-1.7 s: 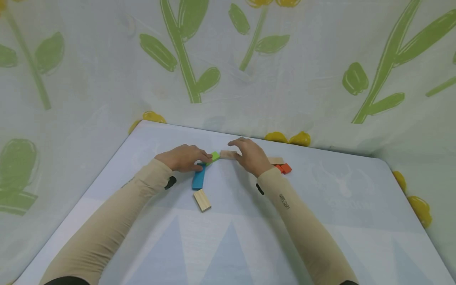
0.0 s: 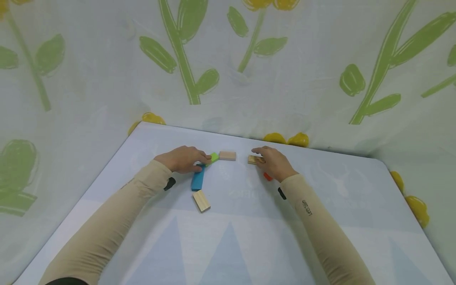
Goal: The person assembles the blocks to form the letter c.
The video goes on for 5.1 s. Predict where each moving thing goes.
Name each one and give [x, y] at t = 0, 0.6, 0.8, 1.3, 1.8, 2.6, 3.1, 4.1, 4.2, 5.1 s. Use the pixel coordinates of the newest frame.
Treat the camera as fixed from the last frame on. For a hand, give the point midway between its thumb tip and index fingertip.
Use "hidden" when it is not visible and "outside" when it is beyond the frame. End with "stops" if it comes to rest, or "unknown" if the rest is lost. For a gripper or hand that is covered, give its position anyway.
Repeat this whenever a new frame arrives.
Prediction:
light striped wooden block: [255, 160] [255, 160] [255, 160] [253, 158] [250, 155] [246, 158] [240, 165] [231, 184] [230, 186] [227, 198]
right hand: [252, 159] [253, 161] [253, 161] [251, 159] [248, 157] [243, 160] [236, 167] [227, 186] [226, 188] [224, 201]

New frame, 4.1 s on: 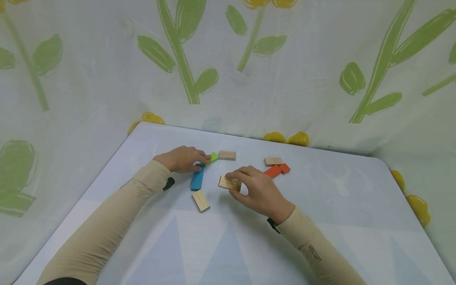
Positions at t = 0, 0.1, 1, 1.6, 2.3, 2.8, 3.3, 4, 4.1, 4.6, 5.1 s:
light striped wooden block: [230, 184] [229, 186] [226, 198] [223, 205] [223, 209] [221, 210] stops
right hand: [227, 186] [226, 188] [223, 201] [219, 207] [221, 212] [219, 213] [217, 214] [216, 215] [216, 215] [217, 209] [242, 187]

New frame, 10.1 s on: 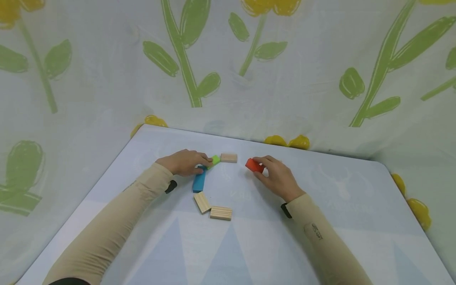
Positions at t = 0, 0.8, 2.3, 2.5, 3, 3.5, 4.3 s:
long red block: [254, 165] [248, 160] stops
right hand: [252, 168] [245, 162] [243, 164] [243, 164] [244, 164] [243, 164] [245, 158]

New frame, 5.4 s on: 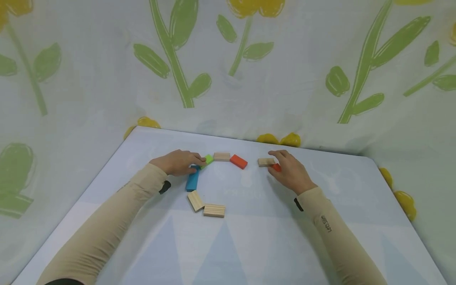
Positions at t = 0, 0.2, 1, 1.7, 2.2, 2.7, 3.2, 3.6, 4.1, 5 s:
plain tan wooden block: [266, 162] [266, 162] [266, 162] [263, 161] [263, 161] [265, 160] [264, 154] [261, 150] [257, 152] [246, 170]
right hand: [268, 162] [267, 162] [264, 163] [262, 162] [262, 162] [264, 160] [263, 156] [263, 152] [259, 154] [249, 174]

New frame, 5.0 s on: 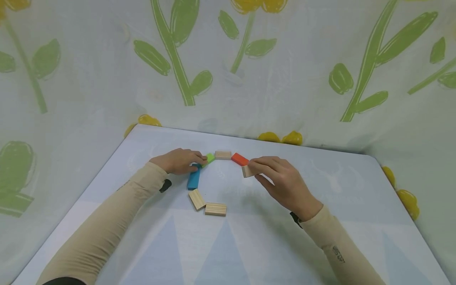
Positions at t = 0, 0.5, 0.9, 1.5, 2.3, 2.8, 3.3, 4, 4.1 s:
plain tan wooden block: [250, 170] [245, 183] [242, 192] [237, 203] [235, 208] stops
right hand: [251, 173] [247, 185] [244, 193] [238, 204] [236, 208] [233, 208] [233, 208] [236, 206] [236, 206]

